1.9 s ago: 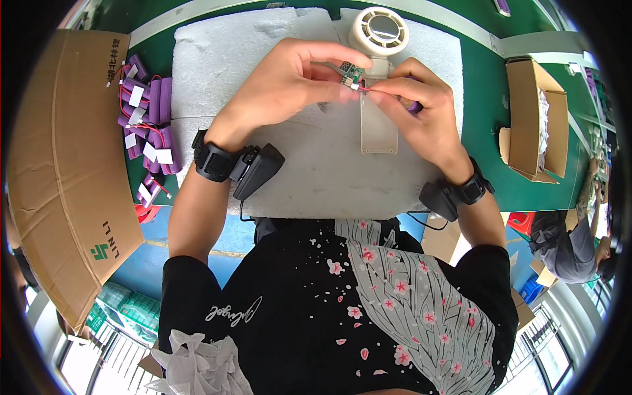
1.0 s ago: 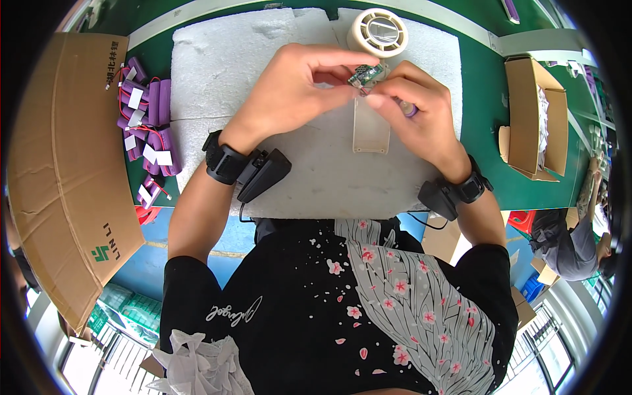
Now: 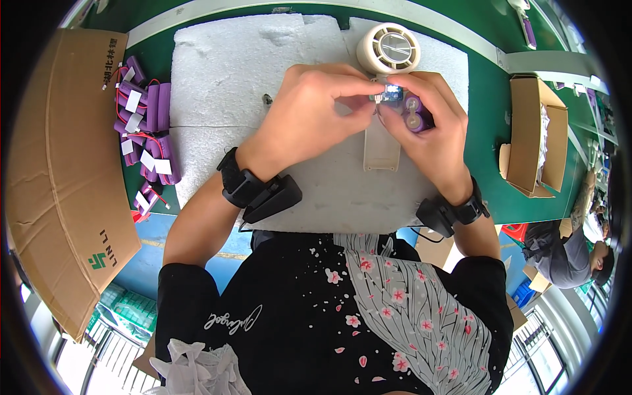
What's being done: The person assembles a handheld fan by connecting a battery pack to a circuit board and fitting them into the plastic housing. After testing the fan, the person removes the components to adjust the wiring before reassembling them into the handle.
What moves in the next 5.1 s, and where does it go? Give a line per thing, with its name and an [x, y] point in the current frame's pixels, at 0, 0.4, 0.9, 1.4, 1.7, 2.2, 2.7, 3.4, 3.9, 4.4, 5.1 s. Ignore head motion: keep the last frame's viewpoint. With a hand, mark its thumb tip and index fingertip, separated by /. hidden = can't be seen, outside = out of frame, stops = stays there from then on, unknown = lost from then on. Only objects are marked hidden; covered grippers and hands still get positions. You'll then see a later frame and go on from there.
purple battery pack: [417, 113] [419, 114] [426, 118] [422, 120] [421, 115] [422, 111] [428, 133] [426, 111] [424, 111] [423, 112] [418, 106]
white adhesive backing paper: hidden hidden hidden hidden hidden hidden hidden hidden hidden [431, 105] [509, 117]
left hand: [368, 107]/[382, 89] [366, 102]/[385, 87] [372, 114]/[389, 84] [370, 116]/[375, 87] [371, 115]/[374, 88] [376, 103]/[389, 88] [373, 112]/[397, 95] [381, 106]/[400, 91] [381, 105]/[397, 91] [375, 106]/[392, 90] [373, 105]/[389, 86]
right hand: [386, 109]/[392, 78] [388, 106]/[392, 79] [395, 107]/[399, 86] [396, 105]/[391, 90] [393, 102]/[394, 86] [393, 97]/[399, 81] [421, 140]/[414, 110] [438, 113]/[441, 106] [437, 120]/[441, 122] [438, 114]/[442, 114] [430, 116]/[433, 116]

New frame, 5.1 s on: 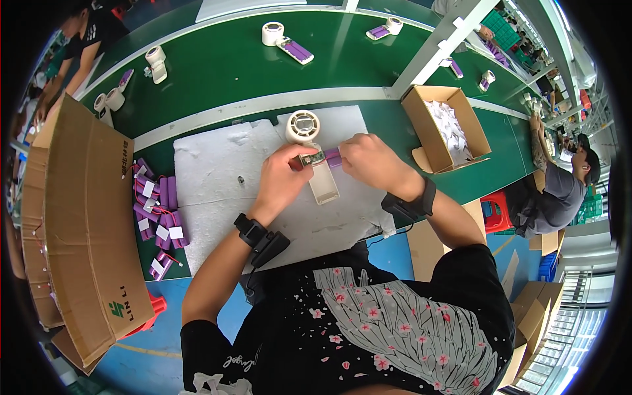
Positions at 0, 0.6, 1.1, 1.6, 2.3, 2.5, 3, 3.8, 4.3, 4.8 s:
white handheld fan housing: [314, 157] [309, 159] [302, 160] [302, 161] [301, 162] [299, 162] [299, 160] [299, 157] [299, 160] [299, 129]
purple battery pack: [336, 157] [342, 156] [338, 173] [343, 174] [321, 186] [317, 186] [315, 184] [310, 180] [308, 185] [307, 153]
white adhesive backing paper: [401, 128] [443, 112] hidden hidden hidden hidden hidden hidden hidden hidden
left hand: [308, 170]/[314, 153] [306, 168]/[314, 151] [302, 168]/[310, 152] [311, 166]/[313, 152] [306, 166]/[313, 154] [305, 166]/[313, 152] [307, 165]/[315, 152] [311, 181]/[314, 154] [311, 184]/[315, 156] [305, 166]/[305, 138]
right hand: [348, 160]/[350, 159] [433, 110]/[435, 100] [345, 183]/[329, 163] [361, 199]/[325, 150] [334, 208]/[317, 168] [330, 208]/[315, 171] [333, 208]/[322, 178] [326, 203]/[316, 169] [327, 209]/[311, 170] [333, 169]/[317, 136]

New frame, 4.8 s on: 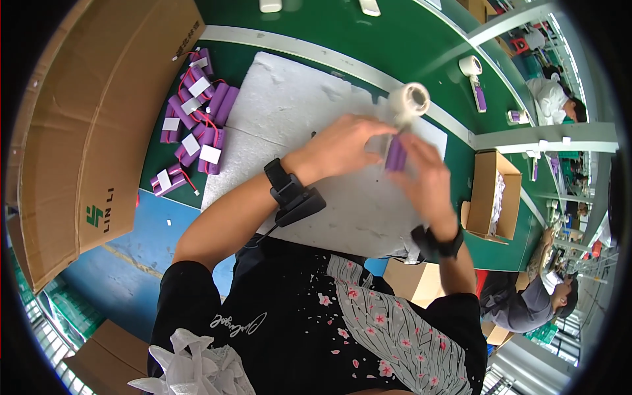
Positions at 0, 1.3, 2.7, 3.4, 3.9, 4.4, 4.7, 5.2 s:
white handheld fan housing: [404, 126] [515, 123] stops
purple battery pack: [397, 153] [500, 118] stops
white handheld fan housing: hidden [392, 129] [404, 152] stops
small green circuit board: hidden [372, 128] hidden [370, 147] [370, 143] [377, 154] [374, 154] [368, 144]
purple battery pack: [210, 151] [232, 138] [395, 170] [388, 174] [409, 171] [410, 176] [407, 173] [404, 176]
left hand: [378, 159]/[394, 134] [236, 159]/[228, 128] [356, 151]/[375, 142] [355, 157]/[377, 151] [373, 158]/[378, 150] [371, 152]/[373, 150] [366, 154]/[370, 151] [362, 154]/[376, 141]
right hand: [396, 176]/[403, 138] [384, 178]/[395, 171] [377, 165]/[387, 157] [377, 168]/[384, 162] [378, 170]/[395, 153] [386, 159]/[388, 151] [386, 157]/[384, 150] [384, 162]/[381, 153]

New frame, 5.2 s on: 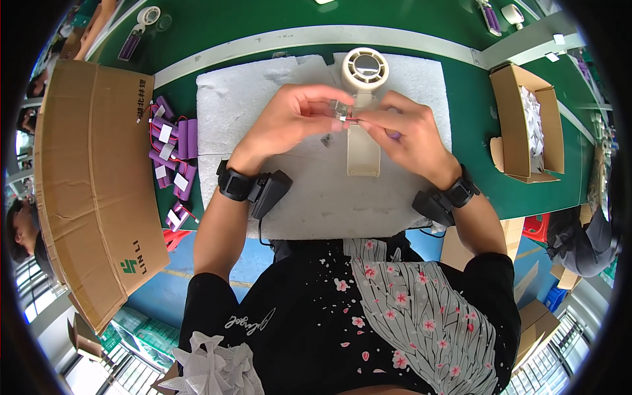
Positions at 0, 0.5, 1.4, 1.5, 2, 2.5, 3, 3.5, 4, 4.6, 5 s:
small green circuit board: [343, 112] [341, 106] [360, 109] [364, 112] [367, 110] [367, 111] [365, 107] [365, 116] [366, 119] [365, 115] [366, 114]
purple battery pack: [394, 134] [393, 133] [390, 124] [389, 126] [391, 121] [389, 121] [394, 117] [397, 126] [396, 131] [397, 128] [397, 125]
left hand: [339, 126]/[351, 104] [342, 124]/[346, 98] [347, 124]/[363, 97] [350, 126]/[364, 99] [347, 121]/[358, 101] [348, 120]/[357, 105] [358, 128]/[358, 99] [356, 130]/[359, 103] [354, 131]/[358, 108] [357, 131]/[359, 106] [356, 121]/[366, 107]
right hand: [369, 124]/[360, 116] [370, 124]/[361, 116] [364, 125]/[367, 109] [361, 124]/[369, 100] [360, 121]/[370, 97] [361, 117]/[367, 100] [364, 113]/[372, 98] [371, 121]/[374, 110] [372, 126]/[372, 115] [371, 119]/[373, 109] [372, 115]/[377, 108]

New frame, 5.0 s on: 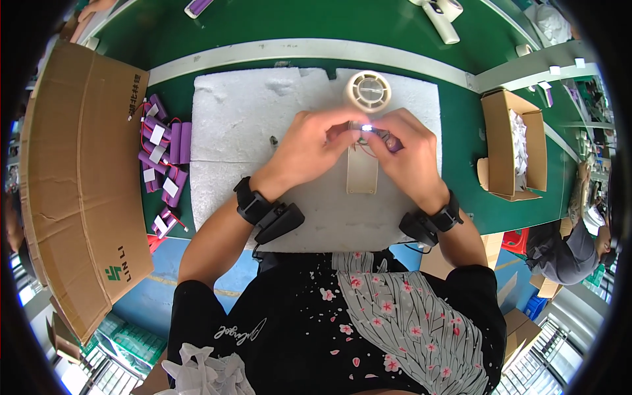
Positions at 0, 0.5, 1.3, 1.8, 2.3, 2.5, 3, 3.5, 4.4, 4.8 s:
white handheld fan housing: [364, 132] [368, 132] [359, 120] [360, 121] [359, 120] [359, 118] [359, 121] [356, 119] [343, 113] [342, 114]
small green circuit board: [363, 129] [368, 135] [357, 120] [358, 121] [358, 120] [358, 118] [358, 121] [354, 121] [342, 115] [342, 115]
purple battery pack: [392, 142] [401, 152] [389, 142] [389, 142] [390, 141] [388, 140] [397, 142] [397, 142] [379, 161] [383, 153]
white adhesive backing paper: hidden hidden [398, 140] hidden hidden hidden [411, 137] hidden hidden hidden
left hand: [353, 136]/[363, 122] [357, 134]/[372, 126] [351, 132]/[365, 114] [351, 132]/[365, 115] [350, 132]/[365, 116] [349, 131]/[364, 115] [348, 127]/[365, 111] [344, 133]/[361, 115] [339, 127]/[348, 106] [341, 126]/[348, 105]
right hand: [369, 132]/[375, 125] [382, 163]/[380, 148] [400, 150]/[403, 148] [406, 147]/[410, 147] [404, 149]/[405, 149] [402, 147]/[406, 150] [425, 137]/[423, 128] [420, 139]/[419, 108] [397, 177]/[361, 112] [394, 189]/[361, 122]

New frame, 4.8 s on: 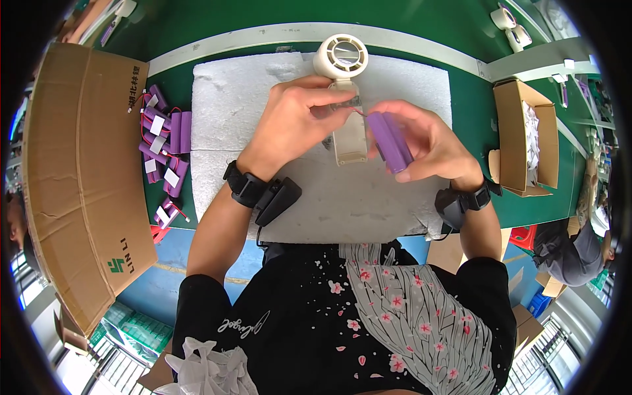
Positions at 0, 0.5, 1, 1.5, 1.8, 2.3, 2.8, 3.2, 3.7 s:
purple battery pack: [390, 142] [363, 147] [356, 141] [355, 139] [354, 136] [353, 134] [353, 133] stops
left hand: [346, 113]/[353, 92] [342, 113]/[354, 94] [339, 113]/[354, 92] [335, 111]/[356, 91] [333, 109]/[358, 90] [338, 107]/[359, 89] [345, 134]/[357, 93] stops
right hand: [401, 180]/[366, 109] [369, 177]/[354, 118] [364, 167]/[354, 126] [364, 168]/[352, 131] [362, 166]/[353, 130] [359, 164]/[356, 132] [357, 156]/[368, 134] [359, 156]/[361, 118] [359, 158]/[351, 102]

